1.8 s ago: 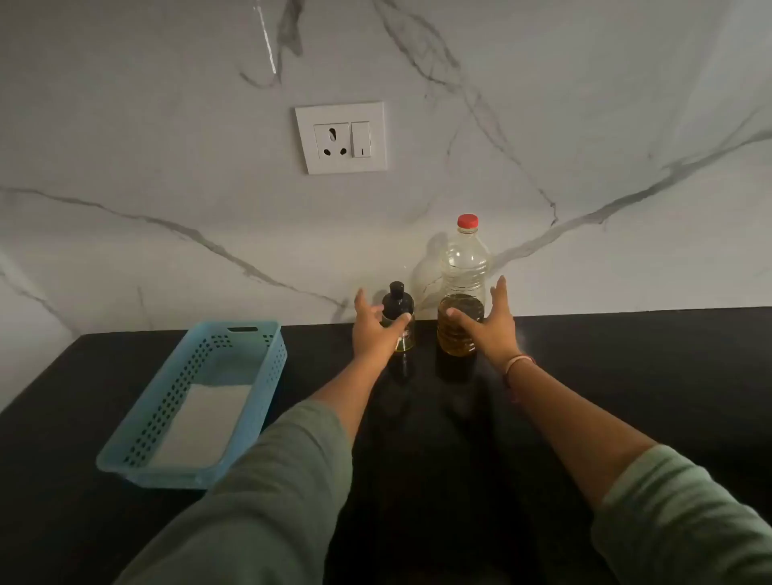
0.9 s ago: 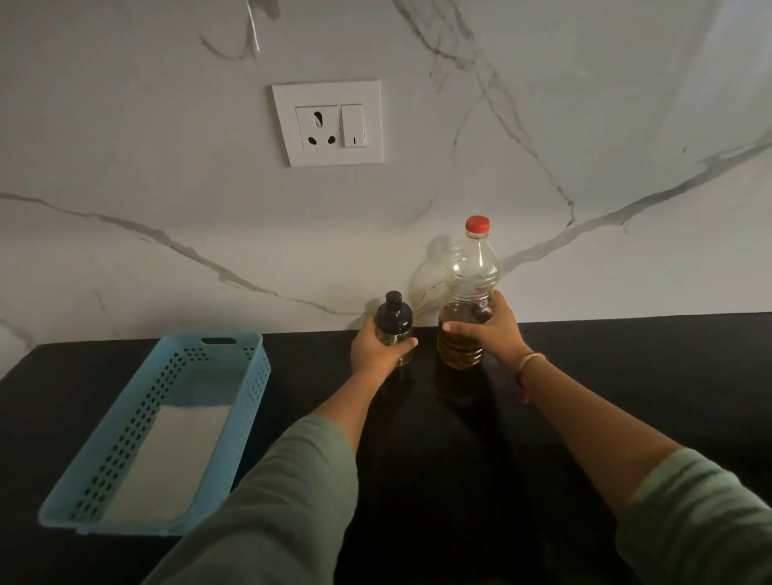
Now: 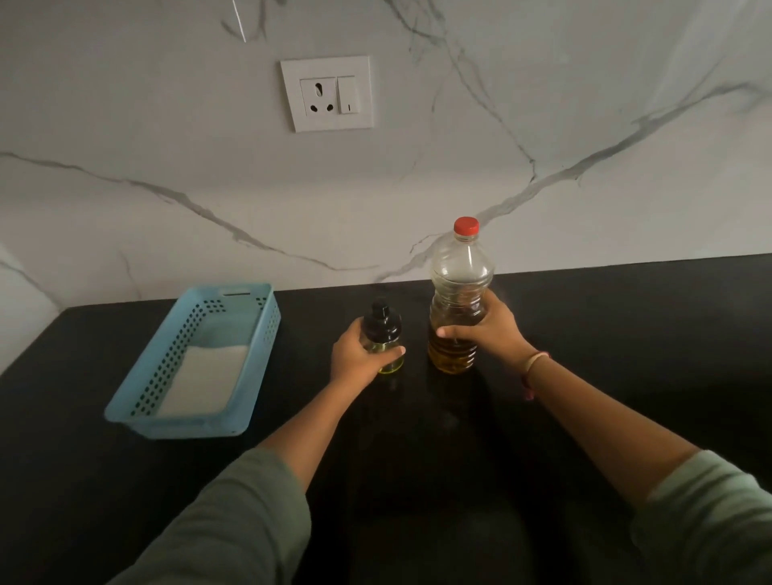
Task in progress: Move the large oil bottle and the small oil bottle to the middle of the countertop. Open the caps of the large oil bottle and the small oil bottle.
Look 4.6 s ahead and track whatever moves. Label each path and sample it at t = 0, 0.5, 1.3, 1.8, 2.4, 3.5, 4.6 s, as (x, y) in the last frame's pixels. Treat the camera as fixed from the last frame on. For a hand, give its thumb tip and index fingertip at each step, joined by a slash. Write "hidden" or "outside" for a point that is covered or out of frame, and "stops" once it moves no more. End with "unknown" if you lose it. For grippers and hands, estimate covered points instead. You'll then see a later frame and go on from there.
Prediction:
large clear plastic oil bottle: (458, 303) (487, 353) (512, 377) stops
small glass oil bottle: (382, 344) (386, 385) (389, 413) (399, 430) stops
red bottle cap: (466, 226) (502, 269) (534, 293) (529, 309) hidden hidden hidden
black bottle lid with knob: (380, 314) (386, 355) (389, 387) (383, 394) stops
left hand: (405, 349)/(383, 322) (411, 399)/(389, 364) (418, 439)/(393, 388) (352, 418)/(316, 367) (186, 352)/(190, 339) (245, 319)/(247, 307) (406, 338)/(390, 286)
right hand: (439, 330)/(460, 292) (468, 389)/(481, 339) (495, 424)/(514, 344) (370, 439)/(389, 370) (243, 354)/(232, 338) (264, 331)/(257, 323) (485, 281)/(546, 247)

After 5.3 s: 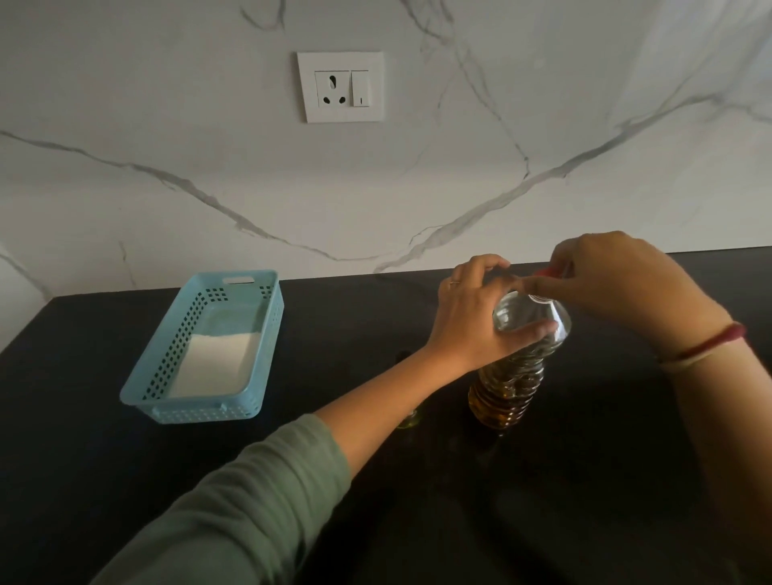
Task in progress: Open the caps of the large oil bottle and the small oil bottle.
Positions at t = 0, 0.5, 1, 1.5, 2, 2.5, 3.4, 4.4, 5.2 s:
red bottle cap: (546, 273) (545, 279) (546, 272) (548, 274) (546, 280) (550, 278) (573, 380) (572, 396) (572, 396)
left hand: (549, 323)/(526, 289) (546, 320)/(521, 289) (546, 320)/(521, 292) (547, 319)/(523, 290) (547, 321)/(524, 290) (548, 321)/(524, 289) (552, 318)/(526, 292) (424, 325)/(392, 281) (422, 389)/(395, 360)
right hand: (515, 272)/(548, 275) (534, 288)/(515, 273) (519, 278)/(539, 271) (514, 275)/(538, 256) (504, 297)/(510, 240) (531, 286)/(517, 276) (564, 389)/(575, 357) (451, 427)/(445, 419) (388, 353)/(404, 349)

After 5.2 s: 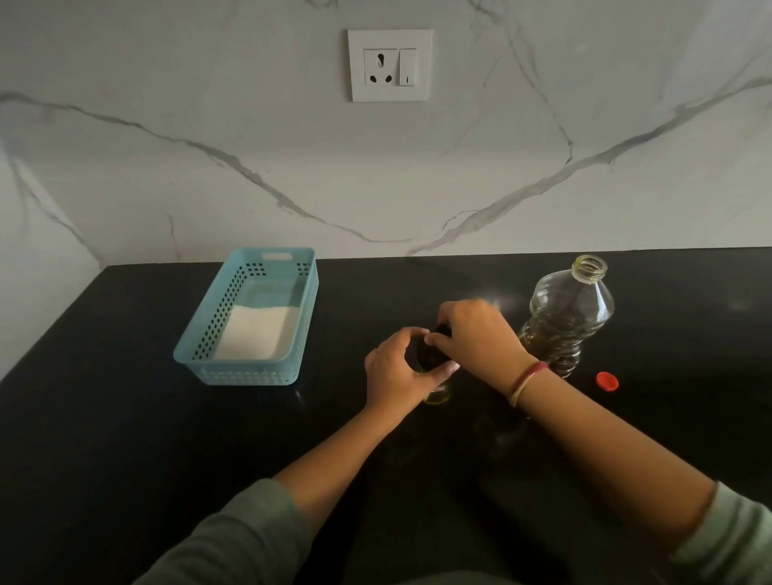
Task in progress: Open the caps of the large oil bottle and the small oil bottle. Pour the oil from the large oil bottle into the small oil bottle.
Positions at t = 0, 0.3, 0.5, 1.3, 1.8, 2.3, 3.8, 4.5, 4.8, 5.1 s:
black bottle lid with knob: (437, 341) (437, 339) (437, 339) (436, 339) (438, 298) (415, 297) (387, 349) hidden hidden hidden
left hand: (458, 364)/(430, 335) (457, 364)/(432, 338) (456, 363)/(430, 337) (459, 364)/(431, 336) (444, 341)/(408, 281) (428, 314)/(413, 275) (397, 347)/(401, 314) (464, 363)/(439, 323) (459, 358)/(438, 323) (458, 360)/(434, 325)
right hand: (425, 327)/(440, 325) (434, 334)/(430, 326) (430, 350)/(419, 309) (425, 334)/(431, 330) (447, 305)/(438, 288) (430, 320)/(427, 290) (654, 266)/(670, 248) (525, 346)/(572, 282) (525, 336)/(545, 299) (517, 335)/(538, 297)

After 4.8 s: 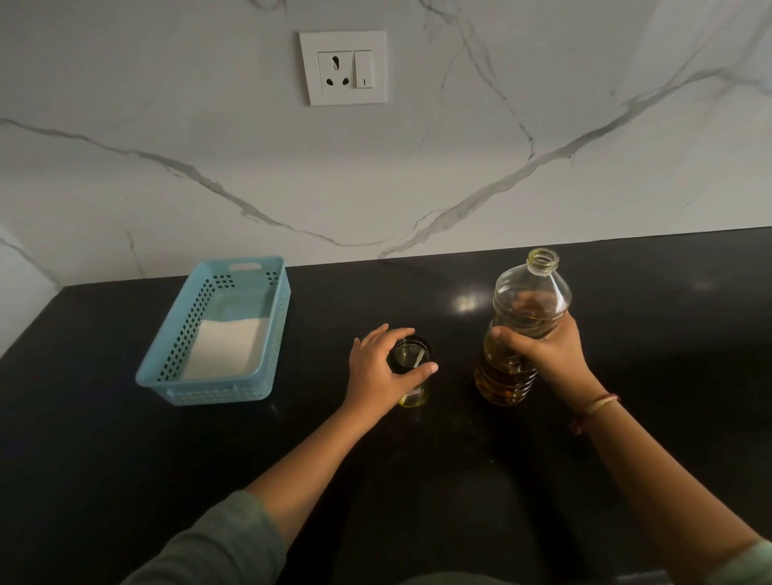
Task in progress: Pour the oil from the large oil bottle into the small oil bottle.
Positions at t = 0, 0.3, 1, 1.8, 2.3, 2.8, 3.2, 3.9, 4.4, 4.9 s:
large clear plastic oil bottle: (521, 330) (514, 328) (499, 333) (506, 334) (513, 338) (514, 337) (514, 335) (516, 333) stops
right hand: (495, 335)/(513, 296) (487, 334)/(505, 294) (471, 357)/(479, 298) (471, 358)/(471, 297) (478, 364)/(476, 301) (478, 362)/(476, 301) (480, 364)/(476, 302) (480, 360)/(474, 299) stops

